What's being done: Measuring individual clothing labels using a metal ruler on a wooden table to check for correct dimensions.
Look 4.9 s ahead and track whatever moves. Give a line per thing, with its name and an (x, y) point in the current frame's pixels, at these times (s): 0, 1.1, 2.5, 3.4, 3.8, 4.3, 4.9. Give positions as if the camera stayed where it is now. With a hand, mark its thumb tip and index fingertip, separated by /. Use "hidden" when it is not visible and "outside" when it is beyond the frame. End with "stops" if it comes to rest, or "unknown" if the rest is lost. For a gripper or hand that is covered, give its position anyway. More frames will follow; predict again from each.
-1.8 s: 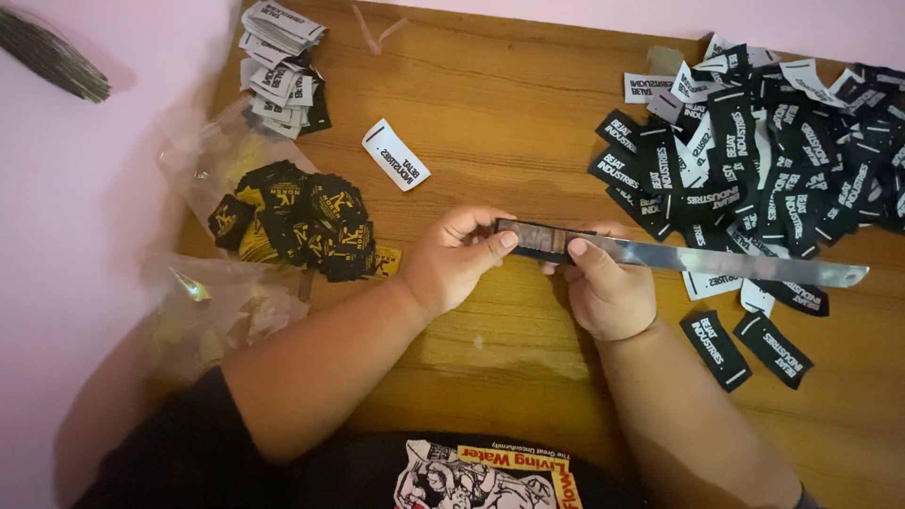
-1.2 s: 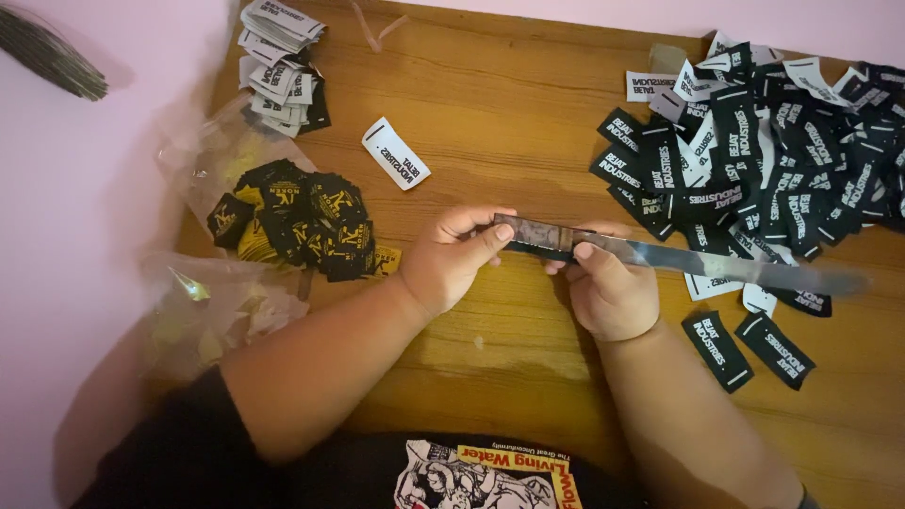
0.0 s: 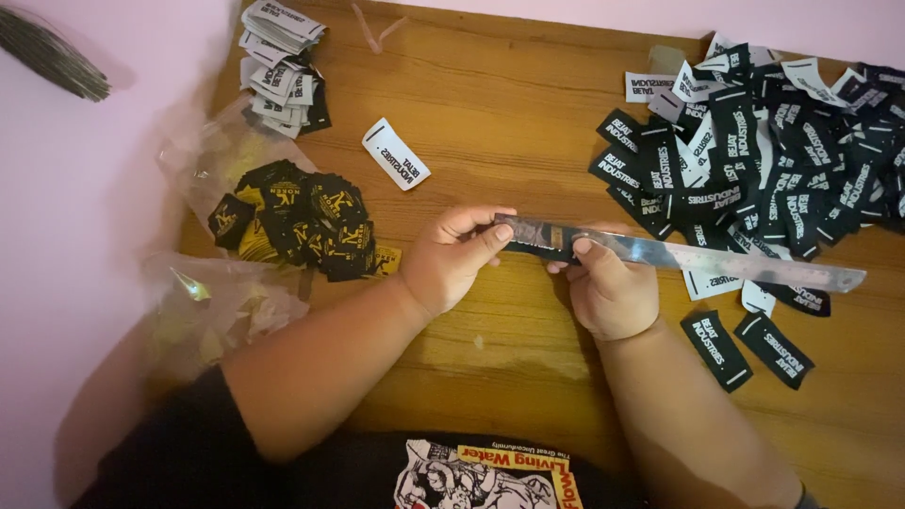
metal ruler: (687, 257) (710, 235) (696, 266) (696, 277) (696, 278) (694, 280) (707, 271)
black and white clothing label: (534, 242) (530, 267) (524, 265) (521, 267) (519, 271) (519, 261) (524, 277)
left hand: (507, 232)/(513, 215) (522, 257)/(531, 230) (515, 249)/(517, 236) (516, 243)/(514, 227) (516, 241)/(513, 224) (516, 244)/(515, 225) (524, 256)/(531, 243)
right hand: (574, 248)/(570, 247) (541, 278)/(528, 249) (541, 250)/(543, 230) (551, 248)/(540, 246) (542, 246)/(538, 244) (543, 251)/(539, 244) (537, 265)/(532, 254)

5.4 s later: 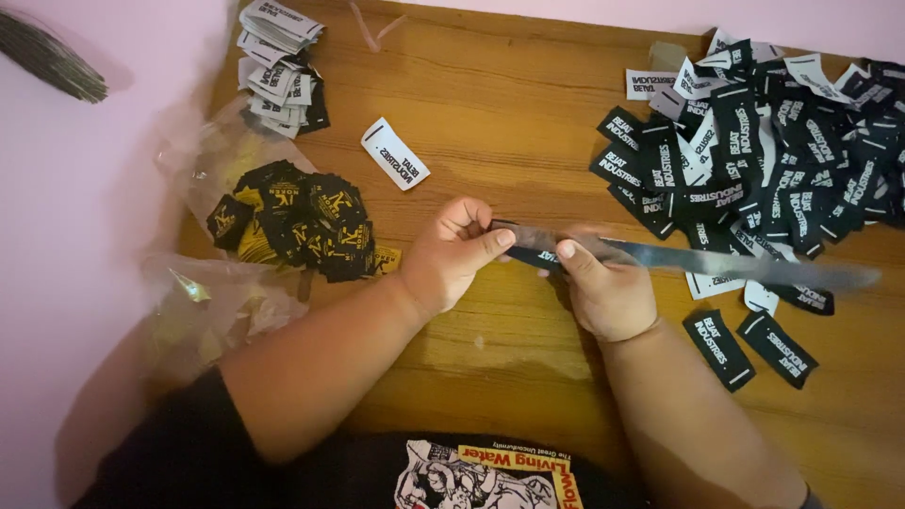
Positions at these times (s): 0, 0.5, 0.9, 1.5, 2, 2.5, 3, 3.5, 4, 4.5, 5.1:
metal ruler: (690, 260) (689, 258) (690, 256) (685, 246) (641, 244) (624, 260) stops
black and white clothing label: (530, 249) (532, 242) (532, 241) (541, 246) (532, 247) (537, 254) (530, 237) (532, 238) (534, 218) (525, 220) (523, 222)
left hand: (507, 237)/(490, 228) (512, 233)/(496, 228) (509, 233)/(494, 231) (518, 250)/(496, 242) (514, 256)/(516, 217) (508, 242)/(509, 242) (491, 215)/(493, 224) (492, 213)/(497, 220) (493, 214)/(499, 210) (492, 227)/(494, 206) (494, 234)/(501, 196)
right hand: (553, 246)/(549, 243) (556, 246)/(560, 239) (561, 243)/(559, 247) (575, 239)/(574, 242) (640, 242)/(551, 191) (545, 251)/(552, 240) (565, 234)/(570, 237) (564, 236)/(568, 234) (566, 236)/(560, 223) (557, 243)/(558, 213) (552, 243)/(557, 211)

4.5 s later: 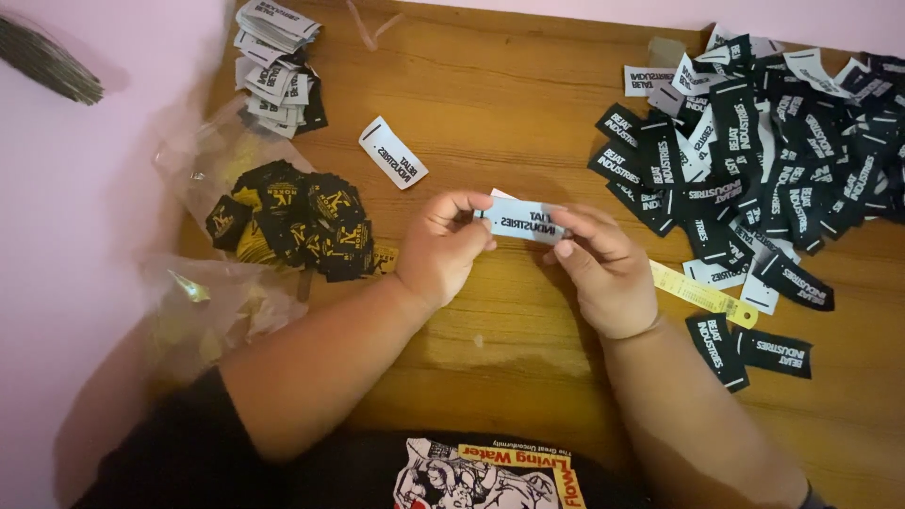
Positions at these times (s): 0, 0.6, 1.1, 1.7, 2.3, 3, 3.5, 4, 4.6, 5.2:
metal ruler: (622, 259) (622, 259) (622, 259) (622, 259) (622, 259) (622, 259) (627, 237) (628, 226) (617, 216) (642, 313)
black and white clothing label: (523, 219) (521, 221) (622, 152) hidden hidden hidden hidden hidden hidden hidden
black and white clothing label: (393, 153) (393, 153) (393, 153) (393, 153) (389, 137) (455, 165) (470, 177) (497, 210) (483, 185) (527, 246)
left hand: (490, 226)/(492, 205) (492, 233)/(499, 194) (483, 233)/(468, 171) (493, 237)/(500, 225) (430, 194)/(406, 147) (455, 179)/(463, 160) (457, 185)/(455, 144) (476, 206)/(489, 187) (462, 188)/(470, 171) (498, 224)/(505, 212)
right hand: (555, 241)/(555, 212) (549, 241)/(555, 209) (634, 223)/(646, 177) (568, 255)/(565, 223) (620, 263)/(610, 232) (612, 271)/(622, 229) (604, 242)/(604, 228) (595, 229)/(594, 204) (570, 231)/(589, 210) (545, 293)/(539, 255)

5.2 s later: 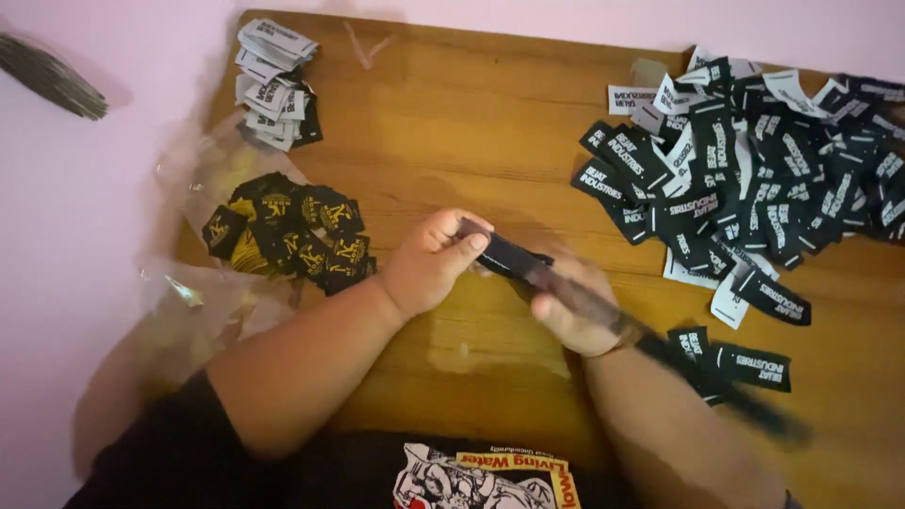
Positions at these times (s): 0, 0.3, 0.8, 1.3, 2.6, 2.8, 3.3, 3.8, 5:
metal ruler: (622, 325) (660, 288) (648, 278) (652, 273) (659, 261) (658, 265) (652, 261) stops
black and white clothing label: (509, 259) (512, 244) (511, 247) (516, 245) stops
right hand: (527, 304)/(522, 268) (516, 257)/(518, 254) (521, 245)/(532, 266) (537, 239)/(536, 255) (540, 240)/(554, 270) (557, 248)/(573, 274) stops

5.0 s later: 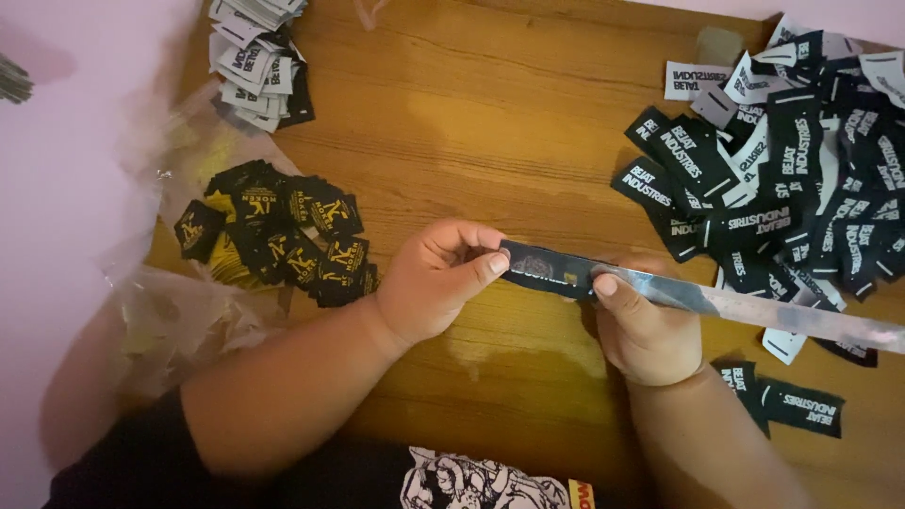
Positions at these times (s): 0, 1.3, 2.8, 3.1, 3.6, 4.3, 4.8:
metal ruler: (710, 303) (705, 302) (708, 298) (712, 298) (741, 285) (725, 337) (722, 323)
black and white clothing label: (547, 270) (546, 272) (547, 270) (552, 298) (550, 309) (548, 295) (541, 302)
left hand: (502, 262)/(500, 245) (500, 261)/(494, 238) (502, 263)/(495, 243) (505, 274)/(501, 244) (528, 327)/(543, 280) (528, 304)/(520, 290) (528, 307)/(521, 295)
right hand: (597, 274)/(605, 309) (598, 271)/(608, 307) (598, 273)/(604, 309) (602, 293)/(611, 303) (556, 316)/(556, 299) (549, 333)/(548, 290) (568, 310)/(559, 315)

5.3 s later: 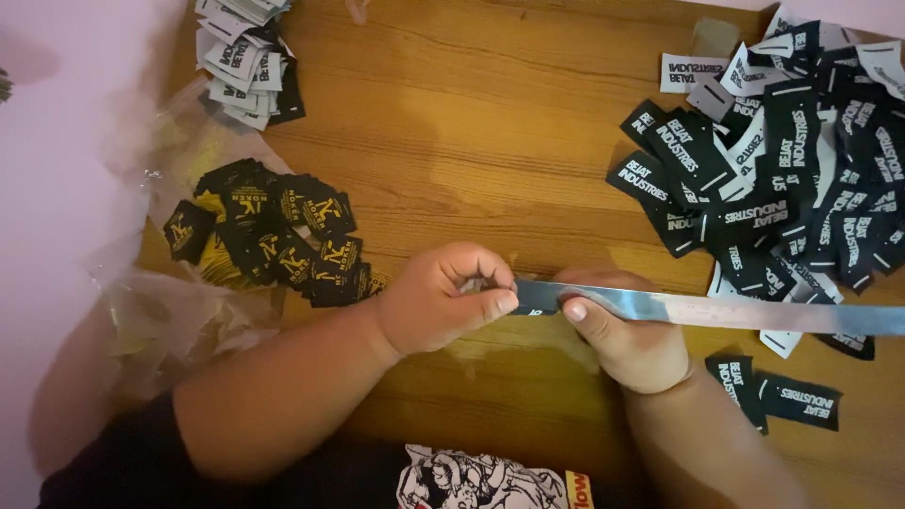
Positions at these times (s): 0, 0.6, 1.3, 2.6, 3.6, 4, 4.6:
metal ruler: (721, 312) (728, 315) (728, 312) (730, 307) (702, 320) (716, 305) (727, 301)
black and white clothing label: (534, 303) (533, 301) (528, 300) (531, 301) (515, 303) (531, 290) (543, 285)
left hand: (513, 302)/(511, 291) (507, 293)/(509, 276) (509, 296)/(514, 277) (513, 297)/(519, 279) (507, 296)/(500, 256) (511, 294)/(510, 282) (516, 288)/(512, 282)
right hand: (567, 291)/(557, 311) (569, 297)/(552, 311) (556, 297)/(541, 290) (568, 297)/(559, 300) (539, 310)/(529, 283) (553, 305)/(565, 281) (576, 292)/(566, 290)

